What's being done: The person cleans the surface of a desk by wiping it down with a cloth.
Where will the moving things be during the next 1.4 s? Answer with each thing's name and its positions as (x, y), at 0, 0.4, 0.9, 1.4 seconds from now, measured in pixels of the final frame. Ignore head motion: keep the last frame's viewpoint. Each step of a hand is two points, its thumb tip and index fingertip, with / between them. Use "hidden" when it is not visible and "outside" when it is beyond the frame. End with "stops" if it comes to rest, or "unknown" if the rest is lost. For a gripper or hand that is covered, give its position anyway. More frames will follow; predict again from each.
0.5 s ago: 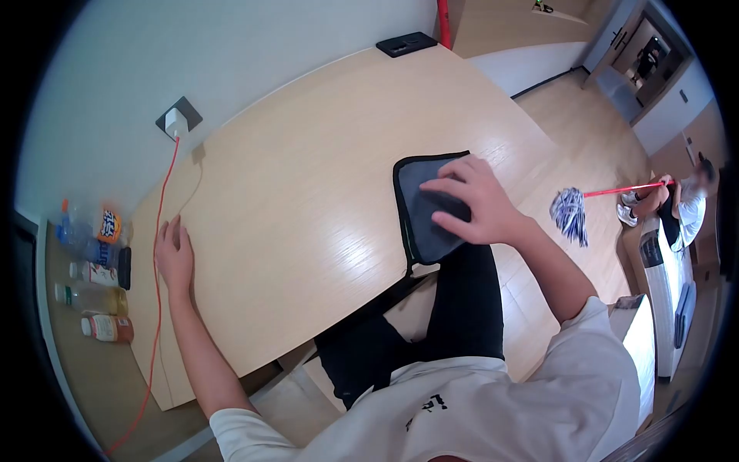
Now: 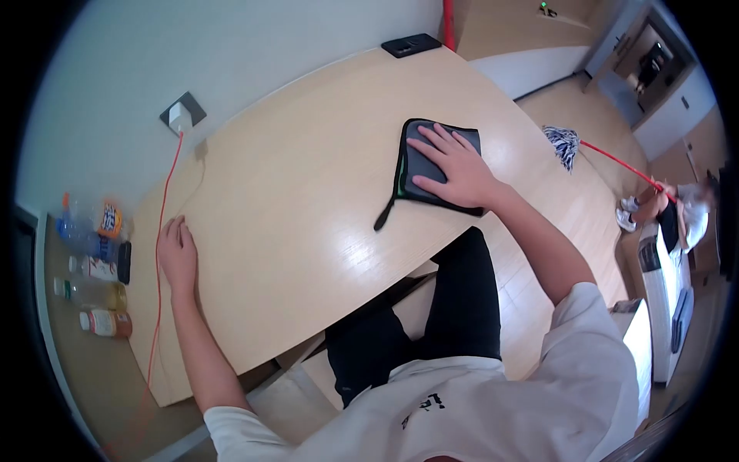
gray cloth with black trim: (440, 166) (432, 148) (444, 161) (462, 96)
left hand: (186, 226)/(183, 215) (473, 460)/(554, 416) (334, 242)/(356, 188) (220, 189)/(208, 174)
right hand: (418, 182)/(414, 141) (409, 150)/(417, 117) (417, 178)/(420, 132) (431, 92)/(450, 73)

